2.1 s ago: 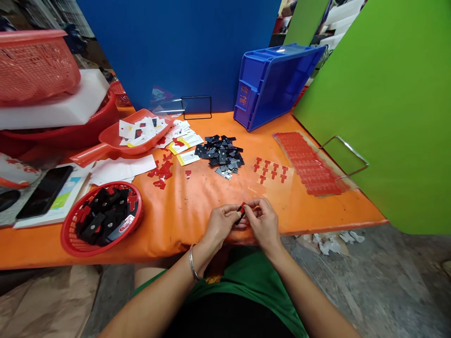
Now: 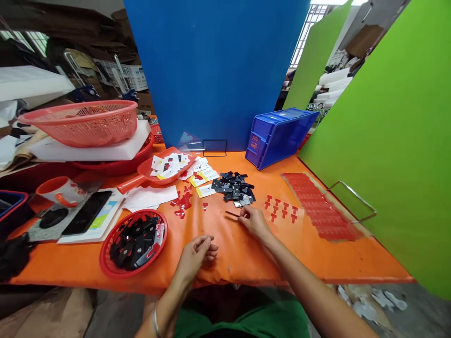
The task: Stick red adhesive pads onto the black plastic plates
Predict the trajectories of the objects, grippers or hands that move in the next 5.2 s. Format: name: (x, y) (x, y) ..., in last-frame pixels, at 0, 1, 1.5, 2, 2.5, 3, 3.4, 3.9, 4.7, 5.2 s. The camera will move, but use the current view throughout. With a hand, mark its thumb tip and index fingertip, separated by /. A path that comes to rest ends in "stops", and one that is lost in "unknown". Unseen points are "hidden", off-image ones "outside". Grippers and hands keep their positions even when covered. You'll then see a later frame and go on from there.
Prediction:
black plastic plate: (233, 215) (250, 227) (268, 204) (267, 205) (256, 235) (253, 236) stops
red T-shaped adhesive pad: (273, 217) (275, 216) (275, 215) (287, 213) (267, 232) (260, 237) (259, 237) (259, 237) (257, 236) (255, 235)
left hand: (213, 240)/(214, 239) (253, 227)/(250, 229) (271, 207)/(271, 207) (271, 207)/(271, 207) (260, 241)/(260, 235) (257, 245)/(258, 237) (258, 244)/(258, 236) (258, 245)/(257, 237) (255, 240)/(257, 236) (256, 241)/(257, 238)
right hand: (243, 216)/(243, 217) (280, 216)/(278, 218) (279, 216)/(276, 217) (287, 212)/(287, 215) (266, 231)/(271, 231) (258, 236)/(263, 236) (257, 236)/(262, 237) (256, 237)/(260, 237) (256, 239)/(257, 238) (261, 233)/(260, 234)

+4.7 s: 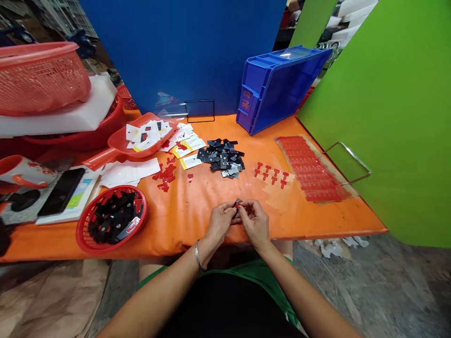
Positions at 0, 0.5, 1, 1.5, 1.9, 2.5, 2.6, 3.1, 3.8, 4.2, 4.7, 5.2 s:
black plastic plate: (236, 206) (237, 207) (237, 206) (236, 207) (238, 206) (127, 192) hidden hidden hidden hidden hidden hidden
black plastic plate: hidden hidden hidden hidden hidden hidden hidden (225, 164) (220, 200) (224, 199) (230, 202) (231, 203)
red T-shaped adhesive pad: (241, 205) (239, 204) (238, 203) (238, 204) (240, 203) (131, 188) hidden hidden hidden hidden hidden hidden
left hand: (239, 208)/(241, 205) (240, 209)/(241, 206) (239, 208)/(241, 205) (241, 208)/(240, 205) (241, 208)/(241, 206) (128, 193)/(128, 189) (115, 197)/(115, 190) (191, 204)/(198, 199) (220, 202)/(219, 205) (226, 199)/(221, 200) (230, 203)/(229, 204) (229, 205)/(230, 205)
right hand: (240, 208)/(242, 206) (245, 201)/(244, 203) (244, 201)/(244, 202) (241, 201)/(248, 191) (244, 196)/(245, 207) (237, 190)/(235, 195) (233, 176)/(230, 178) (225, 162)/(225, 168) (258, 174)/(255, 174) (260, 172)/(258, 173) stops

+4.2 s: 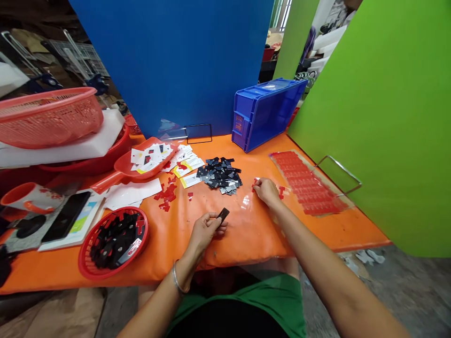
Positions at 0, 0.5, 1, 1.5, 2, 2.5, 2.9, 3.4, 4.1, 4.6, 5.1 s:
black plastic plate: (223, 216) (229, 219) (230, 220) (229, 220) (229, 221) (225, 225) stops
red T-shaped adhesive pad: (254, 186) (255, 185) (255, 188) (262, 188) (265, 188) (237, 217) (230, 228) (229, 226) (228, 227) stops
left hand: (224, 217)/(220, 218) (229, 220)/(228, 221) (229, 222)/(229, 222) (230, 222)/(229, 222) (230, 222)/(229, 222) (227, 230)/(227, 225) (227, 233)/(228, 226) (227, 234)/(228, 226) (226, 233)/(228, 226) (225, 230)/(227, 227) (226, 230)/(228, 227)
right hand: (257, 188)/(255, 189) (257, 188)/(255, 187) (256, 191)/(256, 191) (263, 185)/(266, 187) (265, 182)/(269, 185) (237, 215)/(242, 216) (227, 228)/(231, 227) (226, 228)/(231, 227) (226, 228)/(230, 227) (227, 227)/(228, 228) (228, 222)/(229, 225)

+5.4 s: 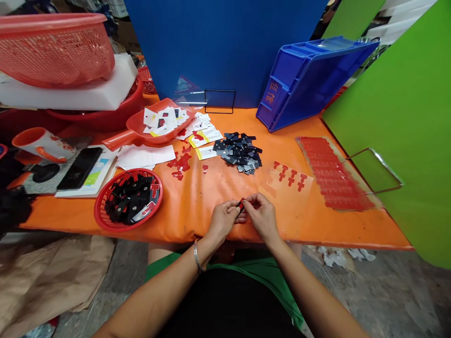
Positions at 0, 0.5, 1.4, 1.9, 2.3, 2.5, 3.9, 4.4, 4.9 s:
black plastic plate: (240, 206) (240, 205) (187, 182) hidden hidden hidden hidden hidden hidden
black plastic plate: hidden hidden hidden (243, 167) (235, 182) (228, 202) (275, 172) (273, 172) (251, 204)
red T-shaped adhesive pad: (242, 203) (241, 204) (190, 178) hidden hidden hidden hidden hidden hidden
red T-shaped adhesive pad: (282, 177) (282, 177) (282, 177) (282, 177) (282, 177) (282, 177) (285, 174) (297, 175) (258, 206)
left hand: (244, 207)/(245, 205) (244, 207)/(245, 206) (186, 183)/(186, 177) (160, 185)/(165, 177) (215, 193)/(217, 188) (225, 194)/(231, 200) (277, 176)/(278, 171) (278, 175)/(277, 174) (254, 215)/(256, 204)
right hand: (245, 200)/(247, 203) (243, 199)/(245, 202) (247, 193)/(245, 199) (246, 169)/(246, 172) (246, 181)/(243, 188) (242, 198)/(235, 202) (287, 176)/(286, 176) (294, 174)/(299, 176) (255, 207)/(259, 207)

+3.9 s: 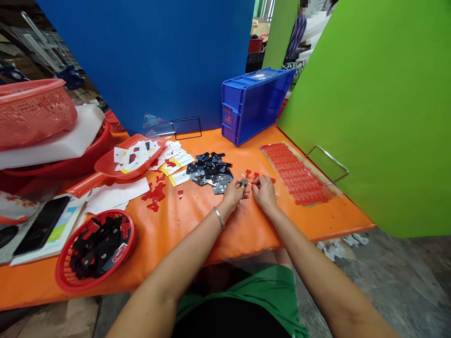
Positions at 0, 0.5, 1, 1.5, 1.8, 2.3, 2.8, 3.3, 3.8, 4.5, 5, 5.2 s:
black plastic plate: (243, 184) (240, 185) (225, 221) (224, 222) (224, 221) (224, 221) (225, 222) (224, 223) (225, 224) (225, 224) (225, 223) (192, 216)
red T-shaped adhesive pad: (254, 183) (261, 184) (230, 223) (229, 224) (228, 224) (227, 222) (227, 222) (224, 222) (224, 222) (225, 221) (225, 220) (191, 212)
left hand: (246, 187)/(245, 183) (245, 187)/(244, 186) (229, 231)/(230, 220) (228, 232)/(231, 220) (229, 232)/(231, 220) (229, 231)/(231, 219) (228, 229)/(231, 219) (229, 225)/(230, 220) (229, 226)/(231, 221) (230, 225)/(231, 222) (228, 224)/(231, 221) (191, 216)/(196, 208)
right hand: (256, 185)/(255, 185) (258, 183)/(263, 184) (228, 223)/(232, 222) (227, 224)/(231, 223) (226, 224)/(231, 223) (227, 224)/(230, 223) (227, 224)/(230, 223) (231, 221)/(230, 221) (230, 218)/(230, 220) (226, 218)/(230, 212) (234, 207)/(232, 219) (225, 216)/(228, 223)

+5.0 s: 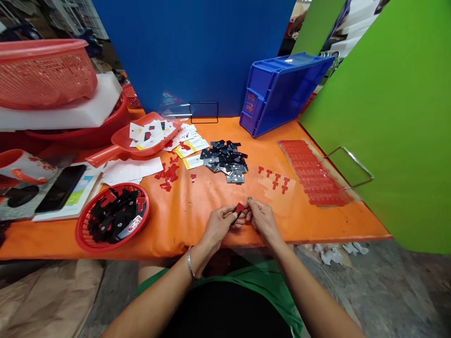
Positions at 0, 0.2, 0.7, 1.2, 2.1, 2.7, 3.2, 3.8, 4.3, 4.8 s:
black plastic plate: (238, 210) (210, 198) hidden hidden hidden hidden hidden hidden hidden hidden
black plastic plate: hidden hidden (234, 179) (224, 191) (231, 205) (253, 184) (269, 172) (268, 172) (249, 208) (249, 208)
red T-shaped adhesive pad: (240, 207) (213, 194) hidden hidden hidden hidden hidden hidden hidden hidden
red T-shaped adhesive pad: (275, 184) (275, 184) (275, 184) (275, 184) (275, 184) (276, 183) (276, 182) (287, 182) (259, 207) (256, 208)
left hand: (243, 212)/(245, 209) (210, 198)/(214, 191) (123, 192)/(121, 181) (224, 198)/(222, 193) (230, 206)/(231, 207) (254, 184)/(254, 186) (274, 175)/(274, 176) (272, 173)/(272, 175) (252, 216)/(253, 209) (254, 216)/(254, 209)
right hand: (249, 196)/(244, 208) (240, 204)/(241, 211) (239, 181)/(235, 178) (228, 193)/(225, 195) (242, 210)/(232, 202) (280, 184)/(277, 184) (279, 183)/(276, 184) (288, 179)/(291, 181) (257, 205)/(262, 206) (254, 208)/(258, 209)

